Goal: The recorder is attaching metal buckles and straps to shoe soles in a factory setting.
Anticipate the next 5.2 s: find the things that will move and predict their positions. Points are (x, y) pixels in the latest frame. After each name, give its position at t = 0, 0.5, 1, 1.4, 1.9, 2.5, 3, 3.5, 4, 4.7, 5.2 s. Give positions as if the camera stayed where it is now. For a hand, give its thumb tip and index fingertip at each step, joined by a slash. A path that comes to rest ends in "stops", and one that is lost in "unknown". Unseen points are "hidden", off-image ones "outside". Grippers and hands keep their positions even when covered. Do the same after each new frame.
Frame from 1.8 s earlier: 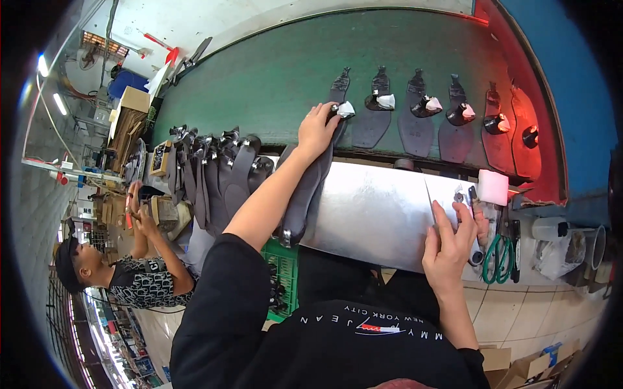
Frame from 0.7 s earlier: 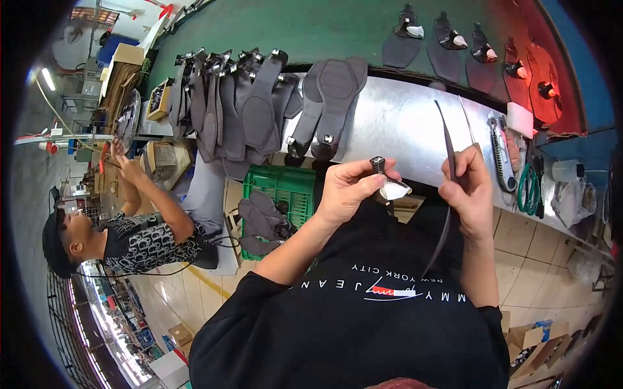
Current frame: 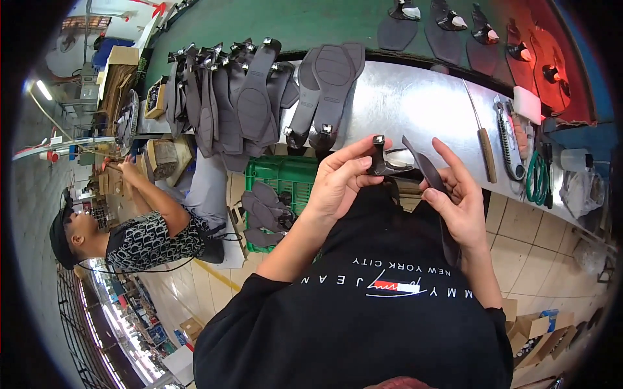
black shoe sole: (437, 190) (421, 196) (421, 196) (420, 199) (413, 202) (414, 201) (423, 197) (418, 199) (417, 198) (417, 204) (420, 209)
black heel with white base: (387, 160) (381, 175) (382, 177) (383, 179) (383, 182) (390, 184) (394, 182) (390, 184) (389, 176) (378, 190) (381, 200)
left hand: (366, 159)/(377, 136) (374, 183)/(375, 158) (374, 187)/(376, 161) (376, 190)/(380, 162) (371, 193)/(380, 172) (376, 194)/(392, 171) (375, 185)/(396, 160) (384, 185)/(395, 161) (385, 177)/(394, 155) (375, 175)/(392, 175) (388, 190)/(393, 188)
right hand: (427, 192)/(432, 158) (420, 211)/(419, 178) (418, 212)/(418, 180) (417, 214)/(416, 181) (412, 213)/(413, 181) (413, 211)/(412, 180) (412, 198)/(411, 177) (408, 208)/(404, 193) (403, 204)/(408, 190) (405, 198)/(416, 191) (405, 201)/(416, 200)

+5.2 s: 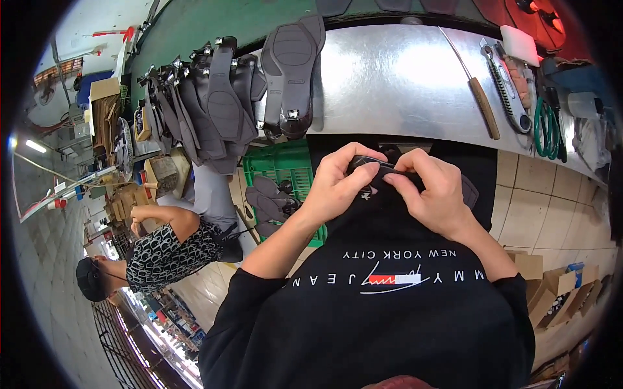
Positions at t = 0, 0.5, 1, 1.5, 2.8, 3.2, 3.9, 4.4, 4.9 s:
black shoe sole: (414, 181) (413, 163) (396, 88) (413, 82) (439, 94) (336, 57) (386, 82) (412, 96) (379, 93)
black heel with white base: (368, 177) (357, 169) (352, 148) (366, 155) (352, 142) (369, 144) (377, 172) (373, 189) (388, 176)
wooden-handled awl: (475, 86) (475, 86) (474, 67) (402, 152) (381, 174) (388, 149) (424, 129) (425, 139) (411, 144)
left hand: (375, 164)/(381, 161) (362, 165)/(362, 155) (345, 126)/(354, 124) (358, 121)/(367, 127) (308, 101)/(355, 121) (312, 101)/(359, 111) (366, 104)/(387, 126) (391, 124)/(403, 143) (379, 117)/(390, 127)
right hand: (394, 174)/(406, 171) (395, 164)/(396, 153) (476, 91)/(472, 69) (404, 159)/(394, 131) (385, 188)/(380, 186) (396, 160)/(395, 157) (401, 140)/(399, 141) (405, 161)/(404, 163) (397, 152)/(400, 148)

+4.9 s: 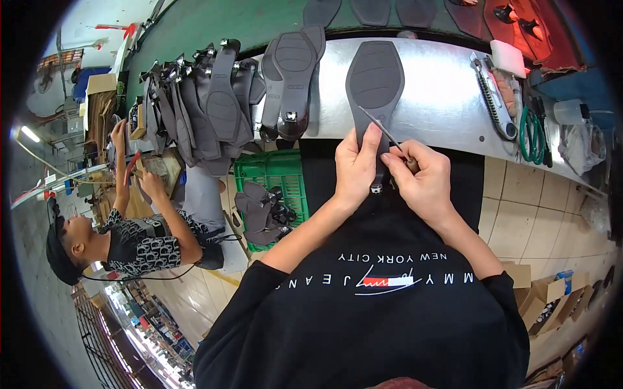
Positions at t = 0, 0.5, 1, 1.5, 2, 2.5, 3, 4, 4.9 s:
black shoe sole: (374, 102) (375, 105) (361, 95) (337, 79) (332, 67) (341, 60) (331, 58) (314, 56) (326, 71)
black heel with white base: (380, 181) (374, 179) (363, 173) (366, 165) (368, 149) (373, 143) (370, 141) (376, 135) (382, 139)
wooden-handled awl: (402, 151) (424, 144) (396, 144) (384, 170) (384, 158) (371, 165) (374, 160) (380, 169) (388, 156)
left hand: (373, 124)/(383, 135) (366, 115)/(384, 135) (337, 103)/(367, 133) (317, 100)/(361, 127) (314, 83)/(351, 113) (325, 77)/(358, 110) (317, 74)/(350, 109) (316, 75)/(357, 106) (328, 90)/(366, 113)
right hand: (389, 158)/(392, 155) (402, 144)/(398, 153) (398, 156)/(387, 132) (386, 176)/(378, 138) (383, 167)/(392, 168) (375, 169)/(376, 172) (373, 165)/(368, 161) (391, 168)/(398, 120) (386, 162)/(386, 125)

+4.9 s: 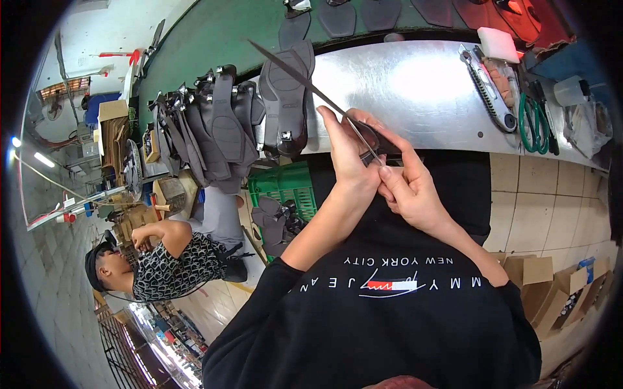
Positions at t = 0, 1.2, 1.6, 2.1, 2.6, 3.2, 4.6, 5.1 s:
black shoe sole: (313, 89) (361, 84) (336, 80) (244, 72) (274, 92) (304, 102) hidden hidden
black heel with white base: (378, 148) (405, 140) (397, 146) (270, 137) (274, 148) (339, 144) hidden hidden
wooden-handled awl: (383, 165) (422, 153) (408, 155) (451, 128) (379, 127) (354, 107) (452, 61) (463, 92)
small stack of heeled soles: (285, 99) (285, 99) (285, 99) (285, 99) (285, 99) (311, 104) (244, 122) (244, 122)
black shoe sole: (294, 26) (294, 26) (294, 26) (294, 26) (294, 26) (294, 26) (294, 26) (286, 16)
black heel with white base: (298, 6) (298, 6) (298, 6) (298, 6) (298, 6) (298, 6) (298, 6) (289, 20)
left hand: (318, 108)/(357, 125) (383, 129)/(384, 98) (386, 146)/(372, 100) (251, 125)/(263, 101) (275, 96)/(264, 108) (308, 90)/(308, 88) (279, 15)/(259, 12) (286, 23)/(277, 14)
right hand: (381, 172)/(378, 134) (425, 149)/(403, 123) (410, 159)/(402, 124) (450, 119)/(432, 107) (350, 99)/(342, 98) (336, 100)/(336, 105) (461, 86)/(448, 66) (443, 103)/(435, 61)

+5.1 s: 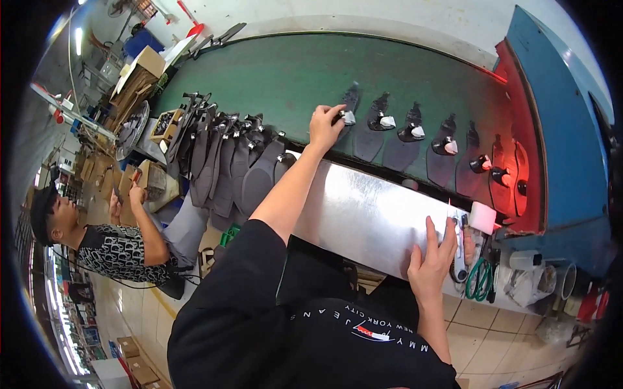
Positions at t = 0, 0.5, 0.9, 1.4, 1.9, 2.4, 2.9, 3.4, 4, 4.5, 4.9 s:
black shoe sole: (345, 112) (376, 249) (369, 270) (366, 281) (364, 283) (360, 288) (359, 291) (365, 286) (362, 289) (361, 288) (364, 282)
black heel with white base: (345, 117) (359, 244) (340, 262) (338, 268) (338, 270) (340, 276) (341, 280) (345, 274) (345, 272) stops
left hand: (342, 119)/(340, 107) (353, 249)/(355, 235) (331, 262)/(337, 244) (333, 270)/(342, 251) (334, 272)/(343, 254) (332, 279)/(344, 260) (329, 283)/(345, 268) (333, 273)/(352, 256) (337, 276)/(352, 259) (340, 271)/(352, 256) (339, 269)/(352, 256)
right hand: (421, 248)/(431, 220) (390, 254)/(397, 252) (368, 296)/(381, 282) (365, 298)/(368, 270) (365, 298)/(365, 273) (361, 299)/(361, 274) (359, 299)/(361, 277) (361, 290)/(358, 279) (357, 298)/(353, 285) (348, 295)/(354, 284) (352, 292)/(354, 284)

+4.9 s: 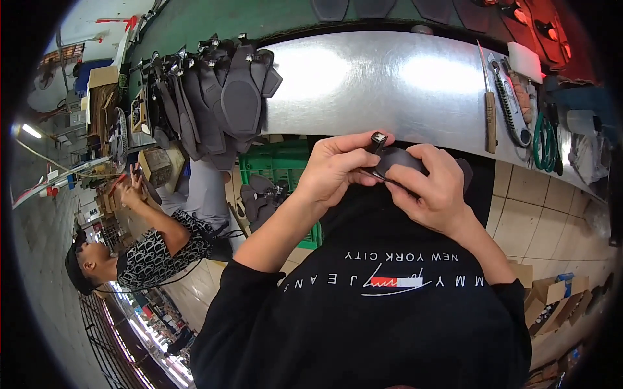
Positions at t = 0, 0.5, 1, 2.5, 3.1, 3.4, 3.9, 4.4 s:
wooden-handled awl: (490, 99) (490, 99) (490, 99) (383, 161) (383, 172) (408, 158) (364, 203) (378, 161)
black shoe sole: (409, 165) (417, 176) (420, 182) (387, 85) (425, 103) (406, 108) (425, 99) (318, 88)
black heel with white base: (376, 153) (373, 172) (374, 182) (355, 156) (350, 151) (337, 155) (337, 147) (358, 155)
left hand: (371, 157)/(382, 135) (367, 156)/(386, 148) (380, 170)/(388, 169) (343, 122)/(359, 125) (308, 114)/(355, 134) (285, 124)/(346, 136) (282, 116)/(335, 132) (305, 107)/(340, 129)
right hand: (398, 183)/(396, 171) (404, 177)/(411, 166) (399, 180)/(408, 174) (386, 166)/(377, 134) (382, 176)/(373, 144) (400, 163)/(387, 163) (380, 196)/(374, 193) (383, 171)/(385, 170)

